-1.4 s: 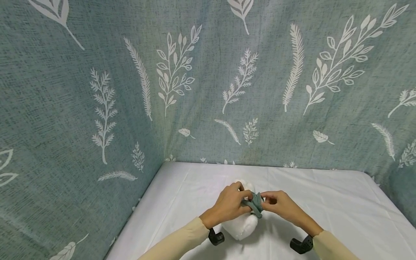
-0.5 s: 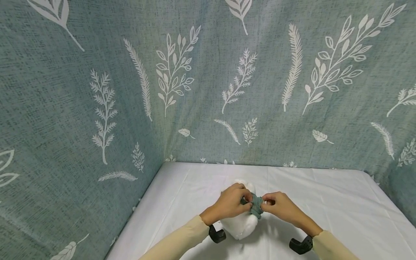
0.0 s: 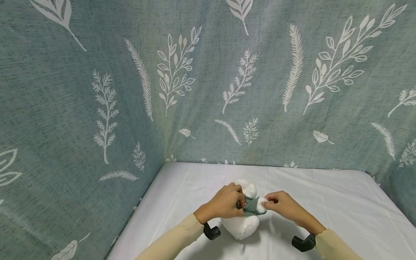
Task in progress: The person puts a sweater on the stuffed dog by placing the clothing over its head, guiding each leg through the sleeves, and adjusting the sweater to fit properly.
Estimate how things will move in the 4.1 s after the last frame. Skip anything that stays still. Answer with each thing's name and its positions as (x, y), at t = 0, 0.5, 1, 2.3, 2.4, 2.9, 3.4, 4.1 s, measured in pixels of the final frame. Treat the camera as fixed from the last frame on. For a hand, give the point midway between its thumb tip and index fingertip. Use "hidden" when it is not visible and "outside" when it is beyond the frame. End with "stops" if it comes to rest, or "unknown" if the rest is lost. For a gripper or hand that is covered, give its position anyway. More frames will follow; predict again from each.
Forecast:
left hand: (237, 209) (246, 202) (247, 202) (243, 202) (243, 203) (239, 202) (243, 204) (245, 201)
right hand: (256, 204) (255, 202) (255, 204) (254, 203) (255, 204) (257, 204) (259, 206) (265, 211)

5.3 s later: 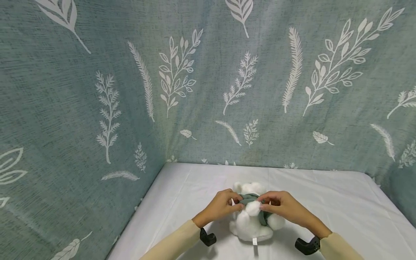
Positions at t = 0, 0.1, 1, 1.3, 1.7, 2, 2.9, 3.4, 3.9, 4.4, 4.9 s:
left hand: (239, 204) (239, 203) (244, 205) (238, 194) (237, 197) (240, 198) (239, 203) (237, 199) stops
right hand: (253, 203) (252, 203) (250, 201) (246, 196) (245, 200) (244, 202) (245, 206) (253, 209) (250, 207) stops

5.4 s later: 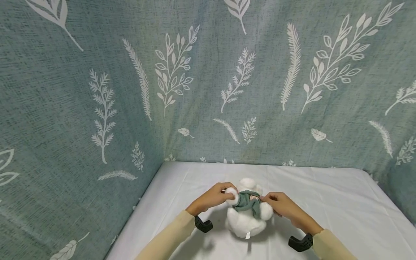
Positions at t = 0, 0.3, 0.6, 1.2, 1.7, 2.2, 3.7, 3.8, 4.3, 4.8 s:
white stuffed dog: (247, 213) (245, 212) (243, 211) (244, 211) (247, 186) (248, 193) (246, 199) (246, 199) (248, 204) (249, 204)
small green sweater: (248, 202) (245, 201) (243, 201) (244, 200) (247, 198) (247, 207) (248, 213) (248, 213) stops
left hand: (232, 193) (231, 194) (228, 195) (227, 198) (233, 193) (233, 200) (233, 184) (238, 184) (251, 189) (250, 190)
right hand: (256, 199) (254, 202) (253, 201) (250, 200) (250, 194) (251, 197) (256, 202) (256, 202) stops

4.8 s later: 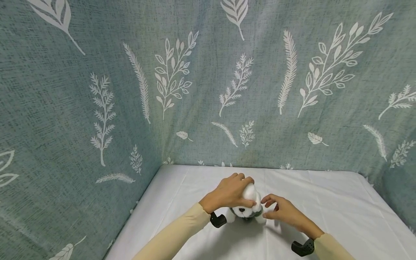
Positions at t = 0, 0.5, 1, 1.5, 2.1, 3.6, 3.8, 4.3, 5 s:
left hand: (248, 193) (247, 198) (248, 193) (244, 192) (242, 198) (241, 196) (242, 196) (240, 198) (243, 202)
right hand: (255, 208) (256, 207) (257, 208) (258, 206) (256, 201) (258, 204) (251, 199) (254, 203) (250, 205)

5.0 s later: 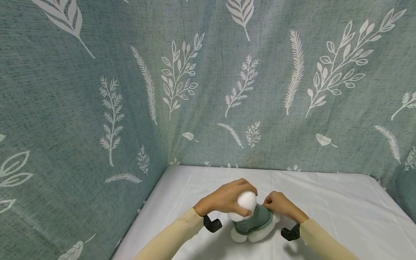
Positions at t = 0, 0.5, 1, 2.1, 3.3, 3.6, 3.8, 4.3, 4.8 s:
left hand: (248, 203) (246, 200) (246, 199) (245, 198) (245, 198) (245, 198) (245, 198) (238, 181) (234, 196)
right hand: (256, 207) (262, 209) (266, 223) (266, 236) (263, 220) (258, 232) (258, 230) (259, 232) (246, 226)

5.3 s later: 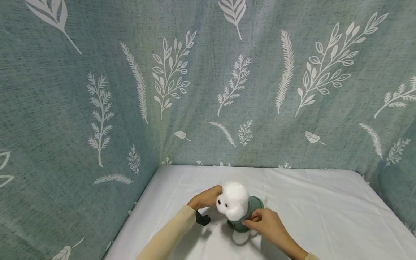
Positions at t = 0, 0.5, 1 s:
white stuffed dog: (239, 209) (244, 198) (250, 197)
left hand: (225, 202) (232, 202) (237, 200)
right hand: (240, 221) (248, 206) (253, 201)

